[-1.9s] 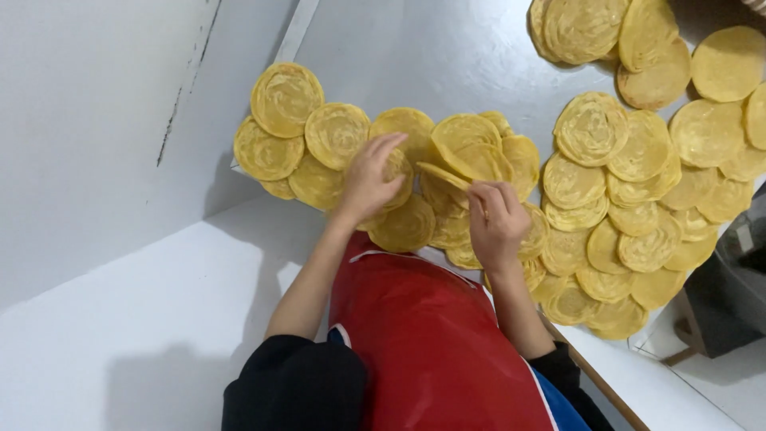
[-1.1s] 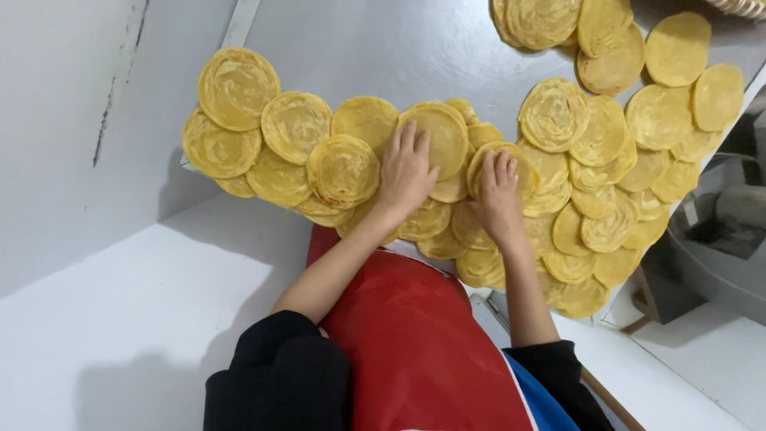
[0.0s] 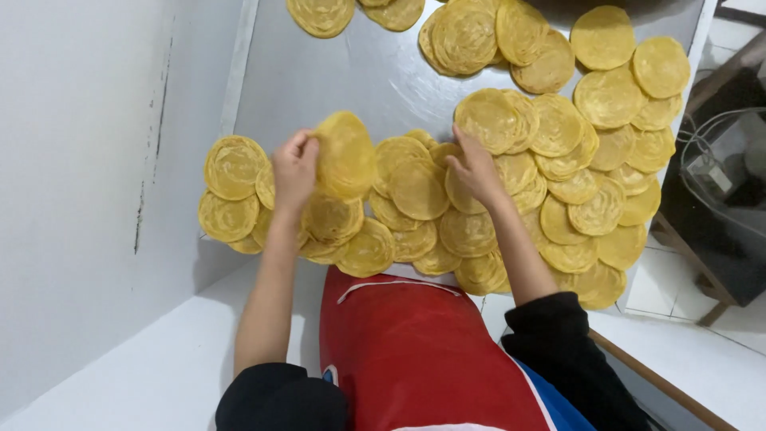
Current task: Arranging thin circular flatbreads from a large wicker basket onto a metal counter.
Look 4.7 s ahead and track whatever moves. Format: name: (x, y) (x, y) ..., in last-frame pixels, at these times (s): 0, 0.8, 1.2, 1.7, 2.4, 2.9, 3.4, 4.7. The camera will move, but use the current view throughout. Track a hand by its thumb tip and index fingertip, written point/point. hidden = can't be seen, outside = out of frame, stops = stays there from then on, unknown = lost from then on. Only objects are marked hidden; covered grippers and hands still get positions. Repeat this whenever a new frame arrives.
round yellow flatbread: (343, 154) (291, 140) stops
round yellow flatbread: (419, 188) (377, 163) (366, 132) stops
pair of yellow flatbreads: (472, 186) (459, 133) (437, 149) (431, 136) stops
stack of yellow flatbreads: (463, 36) (463, 36) (463, 36) (463, 36) (468, 37) (452, 4) (324, 81) (312, 119)
left hand: (318, 142)/(327, 141) (379, 168)/(371, 159) (349, 153)/(346, 120) (345, 206)/(342, 161) (209, 187)/(193, 167) (227, 189)/(217, 173) (285, 128)/(255, 103) (226, 108)/(224, 89)
right hand: (450, 158)/(457, 124) (447, 138)/(476, 107) (416, 181)/(440, 163) (396, 177)/(410, 149) (493, 34)/(502, 37) outside (331, 57)/(343, 20) (263, 58)/(271, 48)

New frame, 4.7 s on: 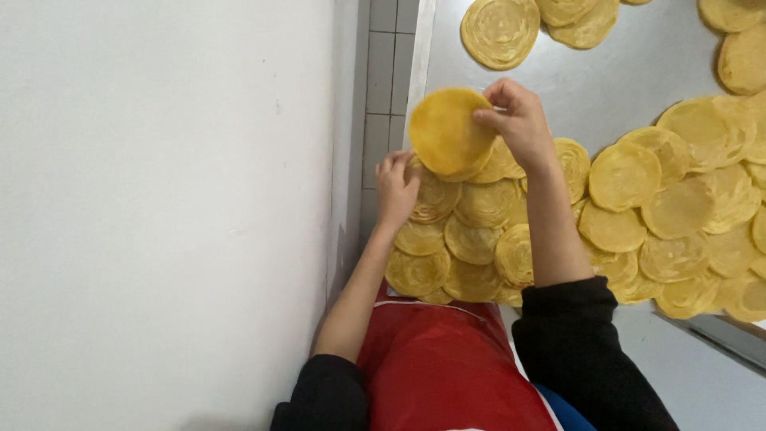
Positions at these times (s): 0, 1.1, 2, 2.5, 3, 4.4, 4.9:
round yellow flatbread: (451, 131) (442, 87) stops
spiral-patterned yellow flatbread: (500, 30) (519, 54) (487, 83) stops
small stack of yellow flatbreads: (567, 7) (567, 7) outside (561, 104) (573, 127) (525, 92) (525, 92)
round yellow flatbread: outside outside outside outside outside (678, 24) (540, 224)
left hand: (420, 168)/(412, 148) (455, 142)/(447, 101) (455, 139)/(447, 98) (460, 134)/(450, 97) (524, 106)/(521, 60) (499, 231)/(481, 202) (499, 228)/(479, 199)
right hand: (477, 116)/(484, 104) (532, 52)/(556, 31) outside (574, 123)/(577, 111) (602, 125)/(616, 115) (684, 46)/(705, 39) (678, 58)/(719, 25)

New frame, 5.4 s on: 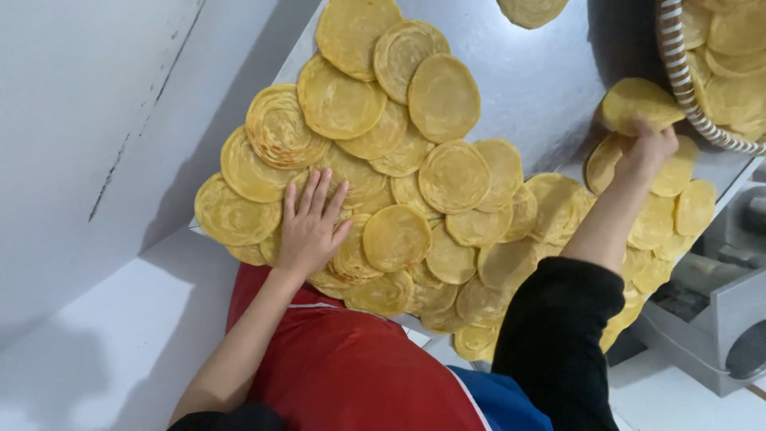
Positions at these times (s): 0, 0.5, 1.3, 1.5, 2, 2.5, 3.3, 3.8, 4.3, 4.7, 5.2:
large wicker basket of flatbreads: (718, 69) (718, 69) (718, 69) (718, 69) (718, 69) (718, 69) (718, 69) (718, 69) (718, 69) (718, 69) outside
round yellow flatbread: (640, 107) (545, 186) stops
round yellow flatbread: (531, 10) (531, 10) outside outside stops
left hand: (350, 223)/(345, 184) (350, 222)/(341, 182) (252, 157)/(260, 146) (255, 165)/(262, 155) (389, 273)/(407, 243) (447, 295)/(463, 263) (551, 315)/(540, 287) (573, 323)/(544, 293) (730, 326)/(733, 315) (676, 136)/(638, 125) (689, 118)/(670, 97)
right hand: (632, 119)/(643, 113) (576, 99)/(592, 87) outside (468, 54)/(504, 40) (506, 292)/(546, 299) (506, 297)/(546, 302) (640, 403)/(648, 394) (584, 405)/(586, 399) (754, 346)/(751, 341) outside/(764, 188) outside/(761, 141)

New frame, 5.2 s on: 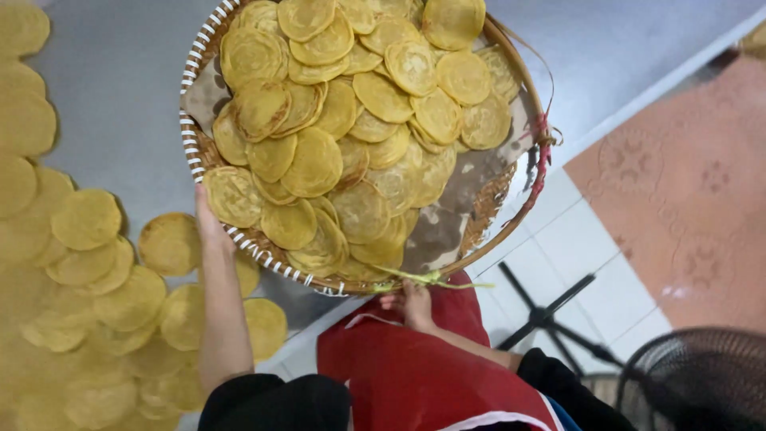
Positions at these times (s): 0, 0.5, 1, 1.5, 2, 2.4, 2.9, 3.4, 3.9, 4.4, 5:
large wicker basket of flatbreads: (365, 129) (384, 136) (414, 62) stops
small bunch of yellow flatbreads: hidden hidden (486, 127) (515, 31) (528, 26) (473, 55) (284, 280) (291, 271) (292, 279) (288, 277) (247, 308)
small bunch of yellow flatbreads: hidden hidden hidden hidden hidden hidden hidden (477, 3) (498, 13) outside outside
left hand: (200, 192)/(229, 181) (219, 178)/(251, 183) (303, 171)/(316, 166) (391, 212)/(389, 202) (370, 222)/(366, 213) (319, 275)/(316, 264) (274, 303)/(244, 315) (291, 274)/(247, 282) (298, 278)/(258, 281) (294, 275)/(264, 281) (243, 309)/(231, 315)
right hand: (414, 282)/(406, 282) (425, 281)/(421, 283) (490, 109)/(524, 110) (520, 30)/(513, 11) (525, 21)/(512, 10) (481, 68)/(467, 40) (432, 86)/(442, 59) (493, 8)/outside outside outside outside

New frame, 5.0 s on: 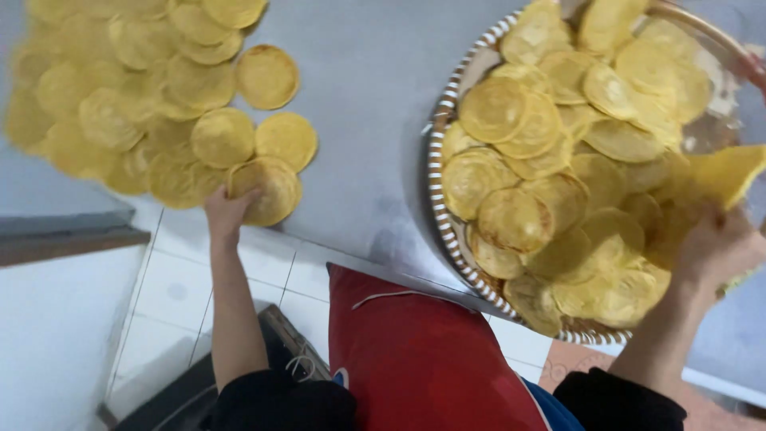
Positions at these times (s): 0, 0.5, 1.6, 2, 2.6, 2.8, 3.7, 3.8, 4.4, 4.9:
small bunch of yellow flatbreads: (264, 190) (262, 194) (251, 197) stops
small bunch of yellow flatbreads: (709, 192) hidden (247, 99) stops
lightly browned flatbread: hidden hidden (284, 169) (288, 166) (298, 189) (298, 189) (287, 211) (291, 212) (310, 175) (313, 169)
browned yellow flatbread: (515, 220) (515, 220) (515, 220) (515, 225) (524, 210) (506, 208) (310, 182) (313, 184) (303, 219) (303, 219)
left hand: (262, 192)/(250, 185) (232, 188)/(216, 173) (234, 192)/(229, 168) (282, 165)/(273, 140) (273, 143)/(274, 143) (279, 146)/(279, 145) (182, 212)/(195, 211) (181, 214)/(194, 211) (158, 228)/(188, 223) (187, 227)/(199, 227)

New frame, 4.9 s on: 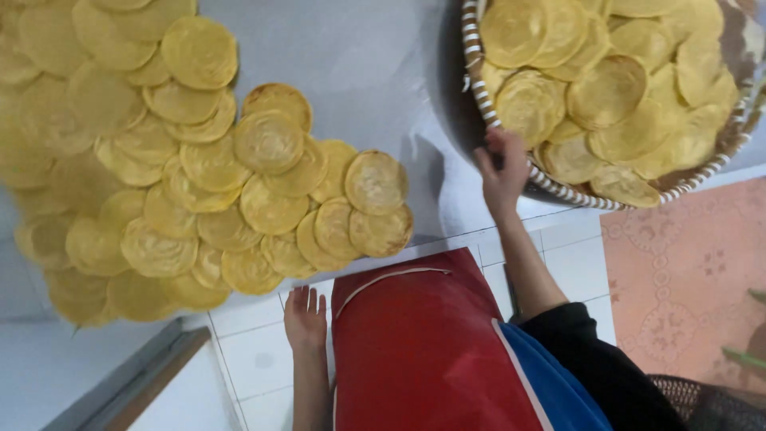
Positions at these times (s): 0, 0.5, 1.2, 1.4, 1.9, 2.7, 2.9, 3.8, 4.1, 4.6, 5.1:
browned yellow flatbreads: (607, 92) (612, 98) (629, 128) (637, 126) (624, 117) (371, 117) stops
small bunch of yellow flatbreads: (517, 30) (517, 30) (528, 29) (572, 10) (404, 207) (329, 167) (300, 139) (306, 138) stops
round yellow flatbread: hidden hidden hidden hidden hidden (393, 211) (393, 211) (434, 206) (423, 141) (403, 143) (403, 143)
round yellow flatbread: hidden hidden hidden hidden hidden hidden (376, 185) (368, 215) (414, 236) (420, 224) (451, 216)
left hand: (289, 295)/(296, 288) (399, 188)/(400, 179) (537, 36)/outside (566, 42)/(571, 15) (413, 212)/(396, 202) (317, 165)/(295, 154) (343, 125)/(313, 102) (364, 208)/(350, 192) (404, 232)/(398, 210) (411, 231)/(415, 198) (545, 106)/(546, 70)
right hand: (479, 149)/(493, 130) (628, 97)/(645, 83) (656, 130)/(678, 120) (659, 122)/(670, 116) (648, 131)/(657, 111) (433, 173)/(434, 149) (432, 181)/(434, 159) (451, 195)/(450, 183) (466, 140)/(472, 124) (546, 133)/(593, 117) (564, 129)/(582, 133)

